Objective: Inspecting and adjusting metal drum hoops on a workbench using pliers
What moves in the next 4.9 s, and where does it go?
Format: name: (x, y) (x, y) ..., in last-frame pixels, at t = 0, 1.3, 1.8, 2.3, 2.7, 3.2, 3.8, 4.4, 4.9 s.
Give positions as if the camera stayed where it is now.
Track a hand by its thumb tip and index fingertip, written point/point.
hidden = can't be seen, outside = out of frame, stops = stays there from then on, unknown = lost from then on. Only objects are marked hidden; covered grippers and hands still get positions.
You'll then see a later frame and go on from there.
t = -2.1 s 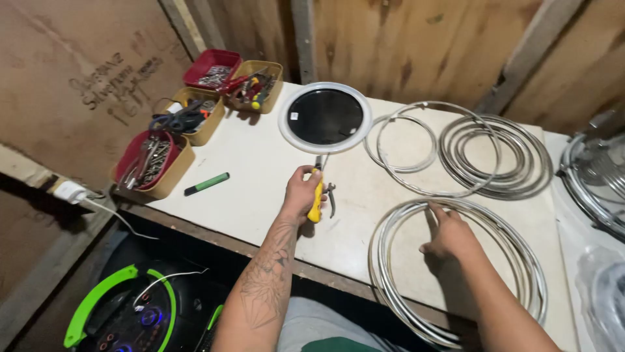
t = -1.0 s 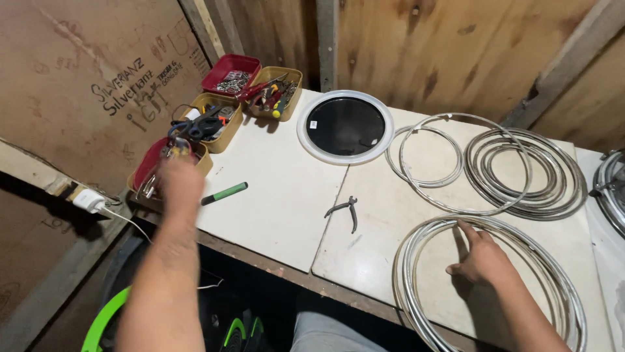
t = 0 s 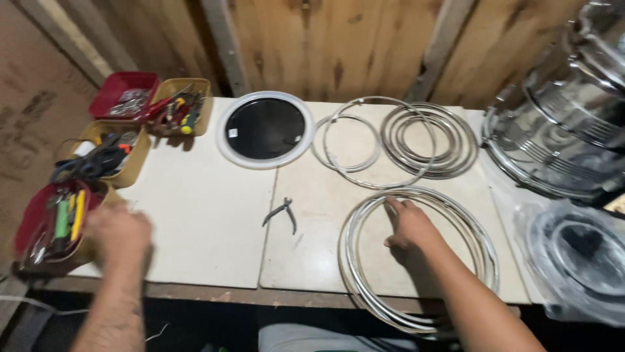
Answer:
bundle of large metal hoops: (419, 260) (402, 267) (396, 269) (374, 270) (357, 270) (335, 270) (233, 225) (189, 232) (187, 225)
thin large metal hoop: (379, 142) (379, 142) (379, 142) (379, 142) (379, 142) (379, 142) (379, 142) (382, 145) (395, 118)
left hand: (136, 215)/(122, 216) (335, 254)/(322, 245) (331, 263)/(316, 252) (312, 261)/(292, 245) (308, 296)/(276, 285) (285, 278)/(278, 272) (172, 243)/(172, 254) (160, 264)/(156, 266) (233, 238)/(222, 229)
right hand: (387, 246)/(388, 197) (461, 276)/(474, 262) (451, 274)/(467, 268) (427, 278)/(443, 266) (418, 274)/(424, 261) (395, 278)/(410, 287) (378, 211)/(379, 196) (377, 189)/(382, 187) (439, 140)/(436, 129)

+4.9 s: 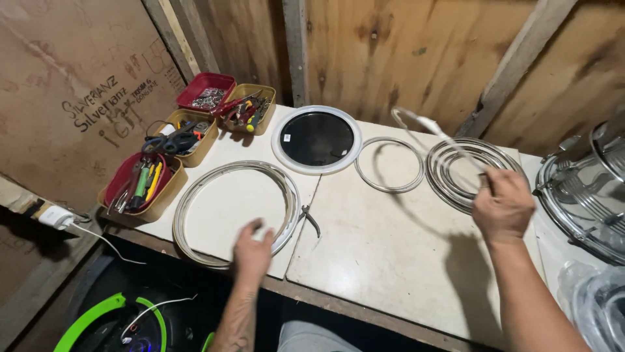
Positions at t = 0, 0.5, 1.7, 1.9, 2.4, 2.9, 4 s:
dark metal pliers: (308, 217) (308, 217) (308, 217) (308, 217) (308, 217) (308, 217) (328, 232)
thin large metal hoop: (444, 149) (322, 220) (236, 205) (236, 205) hidden hidden hidden
small silver hoop: (389, 164) (389, 164) (389, 164) (389, 164) (389, 164) (390, 165) (393, 237)
small silver hoop: (389, 165) (389, 165) (389, 165) (389, 165) (389, 165) (390, 165) (393, 239)
left hand: (270, 231)/(262, 221) (252, 220)/(252, 210) (268, 249)/(261, 229) (296, 275)/(301, 270) (118, 260)/(110, 261) (235, 241)/(243, 225) (326, 250)/(335, 240)
right hand: (487, 177)/(485, 166) (373, 267)/(363, 255) (313, 265)/(321, 267) (301, 279)/(300, 281) (332, 267)/(331, 262) (378, 201)/(380, 185) (388, 272)/(391, 279)

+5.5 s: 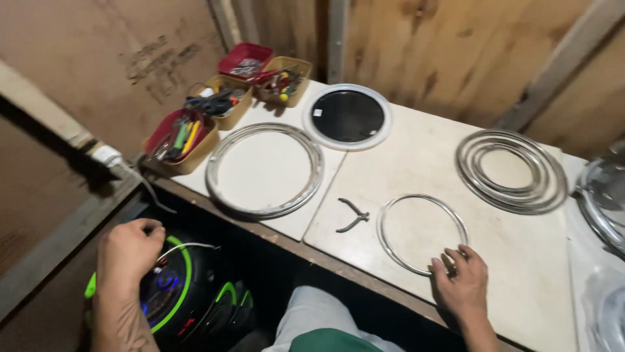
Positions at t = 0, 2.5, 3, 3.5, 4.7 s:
small silver hoop: (423, 235) (423, 235) (423, 235) (423, 235) (480, 242)
right hand: (435, 262)/(445, 253) (429, 261)/(442, 254) (426, 266)/(437, 258) (419, 273)/(423, 270) (542, 251)/(526, 243)

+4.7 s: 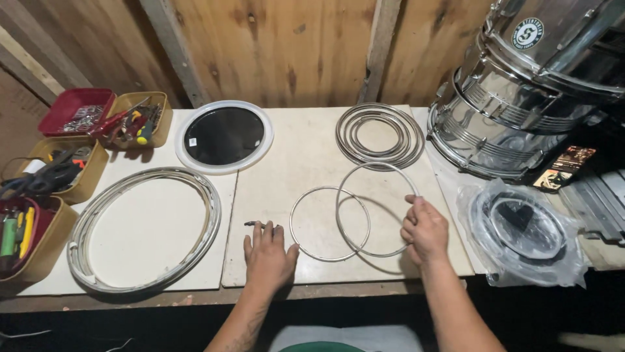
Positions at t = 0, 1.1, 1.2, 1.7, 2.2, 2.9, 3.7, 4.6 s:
dark metal pliers: (256, 224) (286, 247) (284, 244) (300, 260) (290, 253) (297, 240) (291, 239) (274, 232)
small silver hoop: (378, 209) (376, 198) (376, 197) (374, 196) (368, 200) (358, 211) (357, 214) (343, 232)
left hand: (297, 246)/(281, 229) (283, 255)/(283, 249) (281, 250)/(279, 248) (300, 245)/(313, 247) (297, 248)/(293, 253) (317, 249)/(323, 246) (312, 249)/(315, 251) (280, 244)/(283, 246)
right hand: (420, 198)/(408, 196) (442, 192)/(429, 195) (440, 191)/(428, 194) (435, 192)/(423, 194) (429, 194)/(419, 196) (416, 204)/(409, 209) (414, 218)/(405, 212) (425, 228)/(388, 221)

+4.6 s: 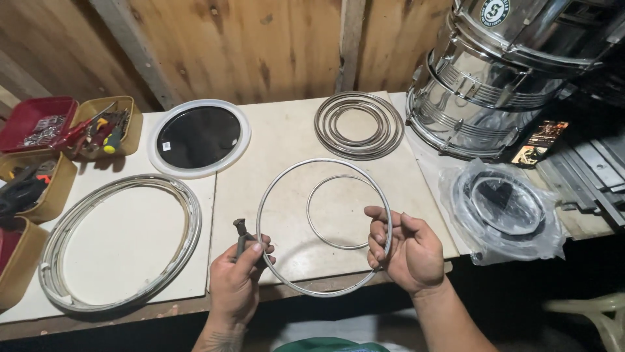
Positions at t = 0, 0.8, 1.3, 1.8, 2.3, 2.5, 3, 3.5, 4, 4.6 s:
dark metal pliers: (241, 238) (233, 232) (241, 240) (252, 249) (252, 245) (255, 241) (260, 241) (310, 274) (310, 270) (309, 267)
small silver hoop: (324, 227) (319, 235) (328, 237) (336, 235) (335, 239) (334, 239) (345, 209) (353, 192) (354, 194) (347, 201)
left hand: (261, 245)/(264, 246) (252, 242)/(256, 245) (261, 256)/(267, 256) (272, 268)/(281, 265) (272, 260)/(278, 266) (271, 253)/(281, 253) (282, 247)/(285, 255) (301, 297)/(321, 286) (304, 290)/(320, 280) (306, 287)/(319, 275)
right hand: (404, 216)/(367, 212) (399, 227)/(365, 223) (398, 224)/(370, 217) (406, 213)/(378, 204) (395, 215)/(372, 205) (389, 217)/(368, 212) (412, 193)/(397, 185) (422, 185)/(409, 176) (424, 191)/(411, 179) (416, 210)/(406, 190)

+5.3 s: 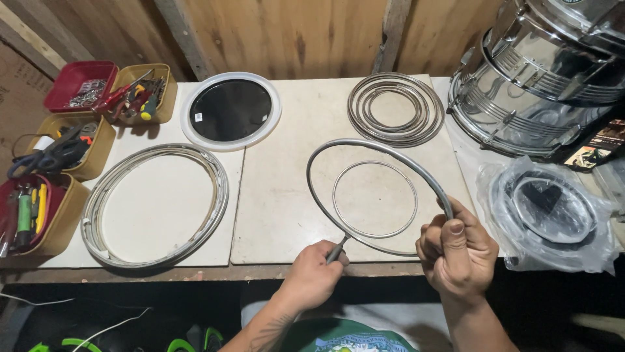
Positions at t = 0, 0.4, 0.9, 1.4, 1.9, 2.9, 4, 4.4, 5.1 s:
small silver hoop: (380, 198) (379, 201) (394, 185) (380, 199) (373, 206) (373, 206) (374, 196) (393, 178) (386, 192)
right hand: (451, 224)/(445, 195) (449, 232)/(444, 202) (470, 207)/(458, 186) (450, 233)/(445, 204) (440, 247)/(433, 215) (437, 244)/(432, 213) (445, 219)/(439, 197) (469, 193)/(461, 175) (460, 225)/(459, 198)

